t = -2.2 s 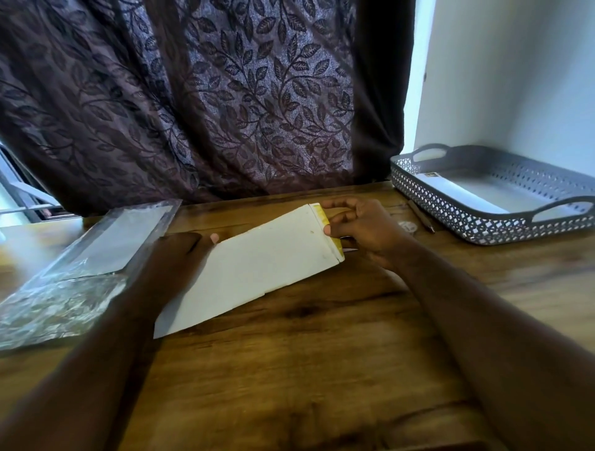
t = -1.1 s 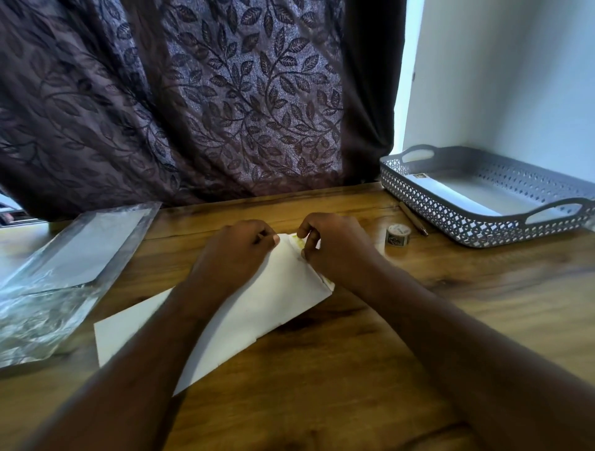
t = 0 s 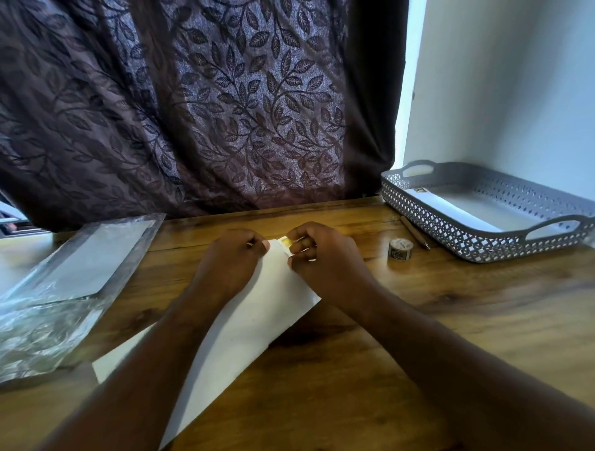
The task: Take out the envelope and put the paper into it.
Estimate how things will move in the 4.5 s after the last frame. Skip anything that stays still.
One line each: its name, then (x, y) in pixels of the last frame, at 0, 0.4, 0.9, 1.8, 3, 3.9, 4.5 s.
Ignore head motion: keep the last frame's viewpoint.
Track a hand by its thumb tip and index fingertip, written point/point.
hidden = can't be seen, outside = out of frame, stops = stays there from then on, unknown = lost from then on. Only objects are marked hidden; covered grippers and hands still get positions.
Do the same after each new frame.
white envelope with yellow flap: (225, 327) (230, 316) (227, 313) (240, 269) (251, 248) (221, 256) (223, 251)
folded white paper: hidden hidden hidden hidden hidden (297, 265) (324, 229)
left hand: (266, 239)/(269, 248) (272, 241)/(275, 245) (280, 242)/(287, 246) (268, 218)/(268, 226) (291, 269)/(282, 195) (262, 280)/(242, 199) (265, 271)/(235, 193)
right hand: (292, 260)/(289, 237) (288, 278)/(299, 263) (288, 267)/(283, 273) (296, 249)/(277, 249) (322, 231)/(299, 229) (317, 267)/(322, 244) (350, 221)/(354, 217)

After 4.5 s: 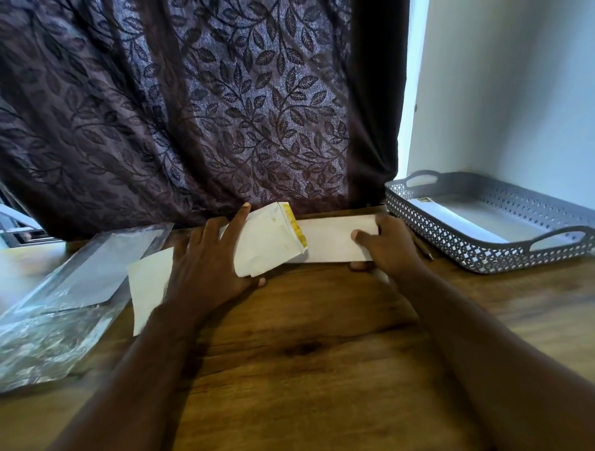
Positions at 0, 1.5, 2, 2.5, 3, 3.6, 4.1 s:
white envelope with yellow flap: (228, 260) (246, 257) (253, 262) (256, 266) (250, 268) (318, 322) (291, 332)
left hand: (269, 280)/(240, 204) (294, 277)/(263, 203) (296, 280)/(271, 208) (299, 282)/(278, 210) (306, 289)/(269, 207) (292, 260)/(297, 263) (286, 256)/(287, 245)
right hand: (353, 231)/(357, 227) (347, 209)/(339, 216) (320, 221)/(313, 246) (315, 225)/(305, 250) (305, 256)/(320, 232) (336, 242)/(339, 234) (327, 242)/(315, 248)

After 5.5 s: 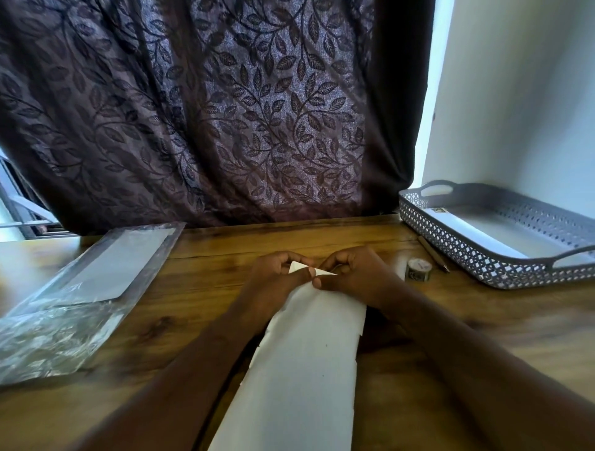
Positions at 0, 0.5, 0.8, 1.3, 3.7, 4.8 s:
white envelope with yellow flap: (307, 349) (305, 348) (307, 350) (309, 351) (322, 286) (329, 321)
left hand: (315, 270)/(312, 265) (310, 275)/(308, 268) (314, 267)/(310, 271) (312, 276)/(308, 274) (276, 241)/(299, 256) (304, 276)/(292, 256)
right hand: (313, 282)/(317, 278) (318, 266)/(322, 274) (312, 274)/(317, 278) (315, 284)/(320, 286) (344, 236)/(336, 243) (320, 272)/(326, 253)

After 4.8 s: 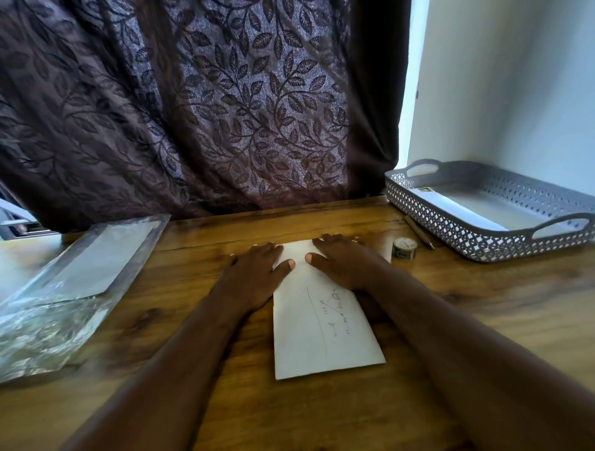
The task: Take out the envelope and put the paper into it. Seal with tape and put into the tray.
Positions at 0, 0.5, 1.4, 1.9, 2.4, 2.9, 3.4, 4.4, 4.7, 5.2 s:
white envelope with yellow flap: (318, 302) (320, 308) (321, 312) (321, 312) (321, 312) (321, 312) (321, 312) (321, 312) (321, 324) (328, 344)
small patterned tape roll: (403, 248) (403, 248) (330, 249) (318, 255) (321, 249) (329, 243) (394, 244) stops
stamp-like piece of tape: hidden hidden hidden hidden hidden (292, 234) (310, 247) (314, 258) (310, 267) (336, 235)
left hand: (291, 259)/(280, 241) (298, 255)/(275, 226) (309, 249)/(306, 233) (314, 260)/(310, 246) (308, 252)/(303, 250) (289, 235)/(290, 238) (299, 238)/(308, 241) (304, 256)/(309, 243) (293, 253)/(298, 241) (311, 274)/(304, 259)
right hand: (308, 255)/(314, 236) (337, 225)/(341, 221) (328, 266)/(326, 228) (312, 273)/(312, 232) (318, 266)/(317, 242) (331, 255)/(325, 230) (394, 247)/(398, 223) (319, 250)/(321, 255) (313, 257)/(314, 260) (341, 230)/(343, 239)

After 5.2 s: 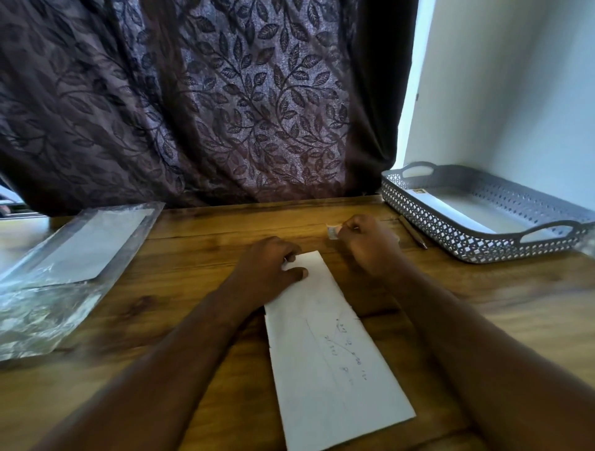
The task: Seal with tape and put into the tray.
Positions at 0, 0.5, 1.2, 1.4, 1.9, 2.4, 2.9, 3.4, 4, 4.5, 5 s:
stamp-like piece of tape: (333, 232) (306, 254) stops
left hand: (306, 268)/(300, 254) (309, 271)/(296, 241) (301, 255)/(301, 258) (299, 252)/(298, 257) (303, 264)/(304, 261) (299, 268)/(293, 266) (300, 268)/(303, 262) (297, 265)/(304, 256) (284, 260)/(305, 246) (285, 262)/(315, 252) (282, 264)/(303, 250)
right hand: (338, 227)/(340, 236) (312, 249)/(323, 255) (307, 250)/(323, 249) (306, 254)/(324, 251) (312, 253)/(324, 247) (297, 250)/(322, 244) (301, 247)/(322, 246) (312, 241)/(326, 245) (309, 247)/(326, 243) (297, 250)/(322, 237) (309, 244)/(328, 238)

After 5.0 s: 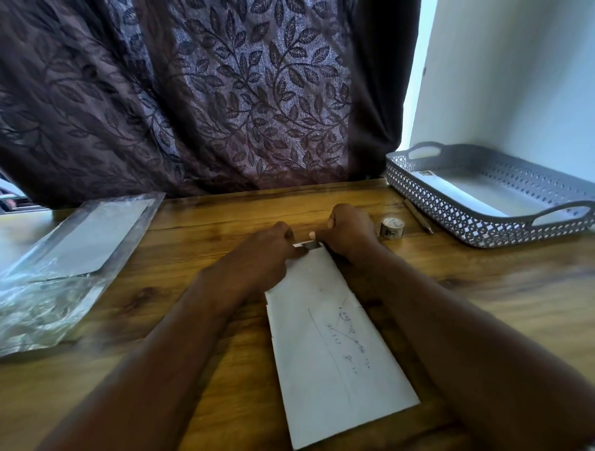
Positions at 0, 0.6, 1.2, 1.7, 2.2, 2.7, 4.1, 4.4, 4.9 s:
white envelope with yellow flap: (321, 322) (321, 322) (327, 309) (323, 282) (325, 251) (297, 223) (472, 188) (462, 189) (459, 177)
stamp-like piece of tape: (311, 245) (310, 245) (301, 238) (286, 210) (310, 181) (261, 174) hidden (445, 164) (455, 164)
left hand: (283, 253)/(305, 238) (291, 251)/(302, 242) (281, 248)/(278, 229) (256, 223)/(242, 201) (299, 240)/(304, 229) (274, 225)/(276, 215) (502, 256)/(486, 233) (495, 257)/(480, 230) (471, 235)/(481, 213)
right hand: (312, 231)/(331, 225) (321, 226)/(325, 230) (306, 251)/(314, 228) (310, 238)/(315, 238) (334, 211)/(334, 219) (356, 240)/(352, 236) (515, 195)/(514, 193) (501, 199)/(497, 194) (447, 210)/(440, 195)

